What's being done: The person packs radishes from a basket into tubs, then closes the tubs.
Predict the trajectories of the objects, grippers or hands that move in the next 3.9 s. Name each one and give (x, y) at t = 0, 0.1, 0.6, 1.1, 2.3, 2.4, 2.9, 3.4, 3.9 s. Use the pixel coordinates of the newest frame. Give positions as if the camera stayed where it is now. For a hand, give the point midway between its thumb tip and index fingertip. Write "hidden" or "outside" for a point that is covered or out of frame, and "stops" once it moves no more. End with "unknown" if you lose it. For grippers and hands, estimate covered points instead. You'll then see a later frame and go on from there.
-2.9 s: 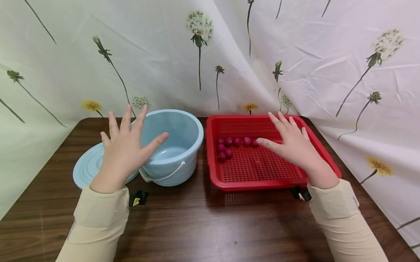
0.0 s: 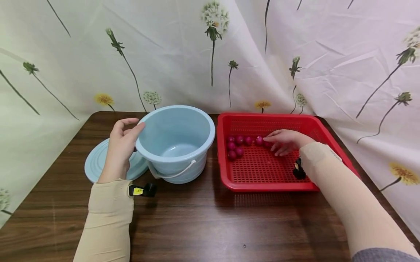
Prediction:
red radish: (268, 143) (267, 144) (269, 143) (266, 132) (251, 124) (249, 123) (237, 121) (222, 118) (203, 117)
right hand: (256, 140) (256, 141) (257, 143) (257, 129) (244, 121) (242, 121) (231, 119) (215, 116) (197, 115)

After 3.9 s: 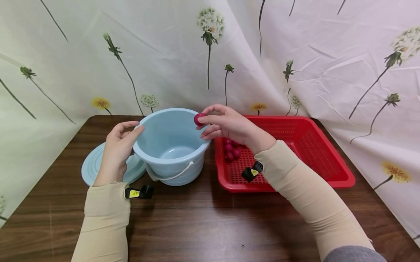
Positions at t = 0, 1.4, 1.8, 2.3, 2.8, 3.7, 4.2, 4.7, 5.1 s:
right hand: (194, 118) (189, 121) (201, 117) (218, 116) (231, 117) (249, 121) (249, 129) (248, 137) (250, 140)

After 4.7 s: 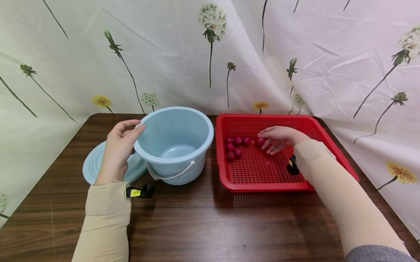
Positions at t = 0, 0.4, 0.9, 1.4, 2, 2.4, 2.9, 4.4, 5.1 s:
red radish: (261, 141) (261, 144) (261, 144) (261, 145) (261, 140) (260, 130) (258, 124) (220, 117) (197, 120)
right hand: (250, 136) (252, 139) (251, 140) (250, 141) (250, 137) (251, 128) (249, 121) (212, 116) (189, 119)

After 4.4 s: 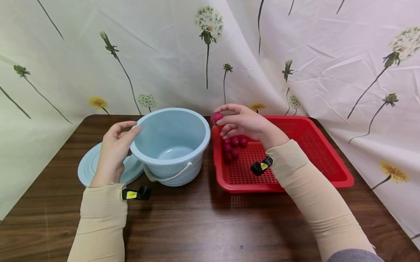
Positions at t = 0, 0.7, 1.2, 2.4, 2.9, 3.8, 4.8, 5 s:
red radish: (217, 118) (194, 121) (193, 124) hidden hidden hidden hidden hidden
right hand: (209, 117) (186, 120) (184, 123) (194, 114) (209, 119) (228, 129) (230, 140) (231, 141)

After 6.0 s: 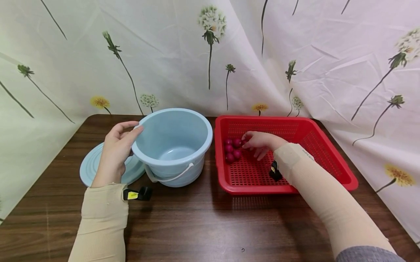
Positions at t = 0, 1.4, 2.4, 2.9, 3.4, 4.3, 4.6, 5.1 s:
red radish: (246, 143) (245, 141) (239, 123) (227, 116) (210, 117) (187, 120) (187, 123) (182, 155)
right hand: (233, 145) (233, 141) (228, 123) (218, 116) (200, 117) (177, 119) stops

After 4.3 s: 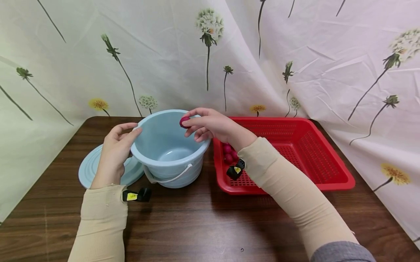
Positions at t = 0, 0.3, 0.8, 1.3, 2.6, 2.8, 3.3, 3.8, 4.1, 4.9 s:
red radish: (186, 122) (185, 124) (181, 156) hidden hidden hidden hidden hidden hidden hidden
red radish: (235, 155) (235, 155) (235, 155) (235, 155) (235, 155) (238, 157) (240, 155) (238, 147) (236, 137) (232, 119)
right hand: (176, 120) (176, 123) (177, 123) (197, 117) (225, 152) (228, 155) (229, 158) (225, 146) (225, 135) (223, 118)

